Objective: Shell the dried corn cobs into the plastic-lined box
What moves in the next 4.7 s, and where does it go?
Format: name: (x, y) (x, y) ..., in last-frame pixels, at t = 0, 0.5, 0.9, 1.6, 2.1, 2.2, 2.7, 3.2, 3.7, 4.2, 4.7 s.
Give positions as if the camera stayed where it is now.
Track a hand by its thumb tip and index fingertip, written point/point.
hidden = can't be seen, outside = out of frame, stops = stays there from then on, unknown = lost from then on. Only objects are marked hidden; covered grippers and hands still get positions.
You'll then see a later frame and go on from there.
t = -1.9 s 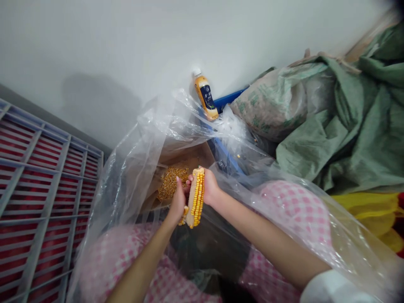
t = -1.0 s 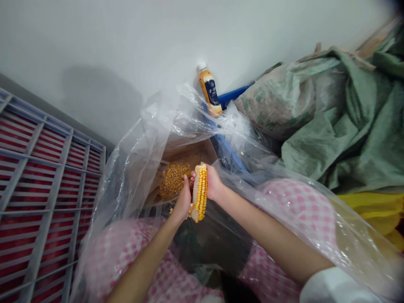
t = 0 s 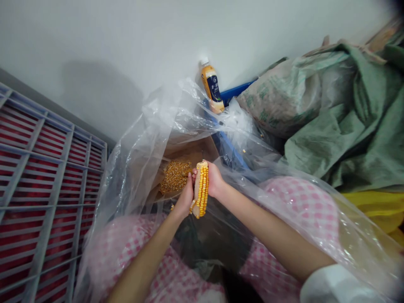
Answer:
dried yellow corn cob: (201, 190) (204, 180) (205, 181) (203, 188) (202, 186) (201, 187) (198, 190) (202, 182) (202, 184) (205, 178) (199, 188)
left hand: (192, 172)/(204, 173) (178, 167)/(197, 177) (183, 176)/(200, 185) (196, 179)/(202, 191) (175, 165)/(185, 177) (182, 169)/(195, 179) (188, 175)/(200, 185) (174, 169)/(187, 178) (189, 178)/(196, 194) (194, 178)/(200, 182) (179, 170)/(193, 187)
right hand: (202, 161)/(200, 165) (213, 156)/(210, 159) (211, 161)/(211, 162) (209, 163)/(204, 167) (210, 161)/(206, 165) (210, 161)/(204, 166) (205, 165)/(201, 170) (212, 158)/(209, 160) (210, 161)/(207, 167) (214, 160)/(209, 164) (210, 163)/(207, 169)

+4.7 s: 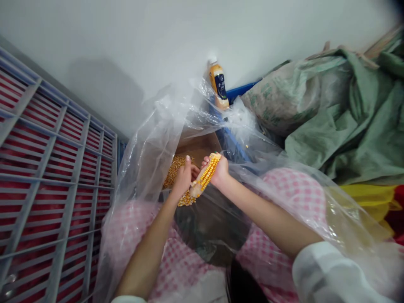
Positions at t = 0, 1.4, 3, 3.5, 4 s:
dried yellow corn cob: (205, 175) (201, 173) (199, 172) (196, 184) (199, 172)
left hand: (187, 157)/(200, 175) (192, 159)/(201, 166) (192, 163)/(201, 164) (188, 159)/(199, 174) (192, 160)/(200, 177)
right hand: (215, 153)/(213, 158) (210, 150)/(207, 154) (205, 154)/(202, 162) (204, 156)/(201, 164) (213, 144)/(210, 150)

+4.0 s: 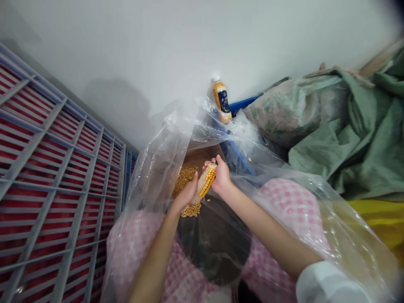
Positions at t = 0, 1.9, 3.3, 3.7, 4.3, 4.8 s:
dried yellow corn cob: (204, 183) (203, 181) (200, 194) (203, 186) (200, 193) (201, 188)
small green-handled tool: hidden (214, 155) (211, 168) (209, 168) (209, 163) (214, 167)
left hand: (197, 172)/(204, 189) (196, 171)/(206, 189) (182, 168)/(198, 181) (190, 172)/(203, 177) (190, 172)/(200, 184) (177, 167)/(193, 175)
right hand: (218, 156)/(215, 162) (212, 147)/(211, 155) (212, 157)/(209, 167) (213, 157)/(207, 168) (208, 163)/(204, 172) (218, 158)/(214, 164)

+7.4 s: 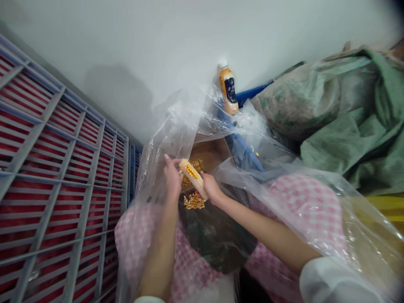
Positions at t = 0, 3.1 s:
left hand: (165, 156)/(182, 162) (184, 162)/(192, 157)

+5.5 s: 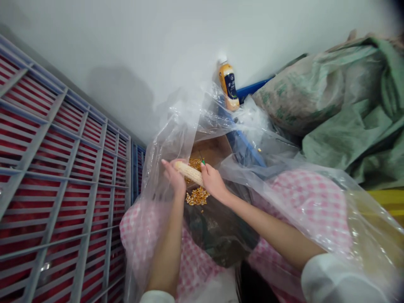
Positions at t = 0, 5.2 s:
small green-handled tool: (203, 162) outside
clear plastic sheet: (225, 212) (219, 199)
left hand: (163, 160)/(182, 161) (180, 167)/(182, 169)
right hand: (201, 164)/(201, 174) (372, 261)/(371, 254)

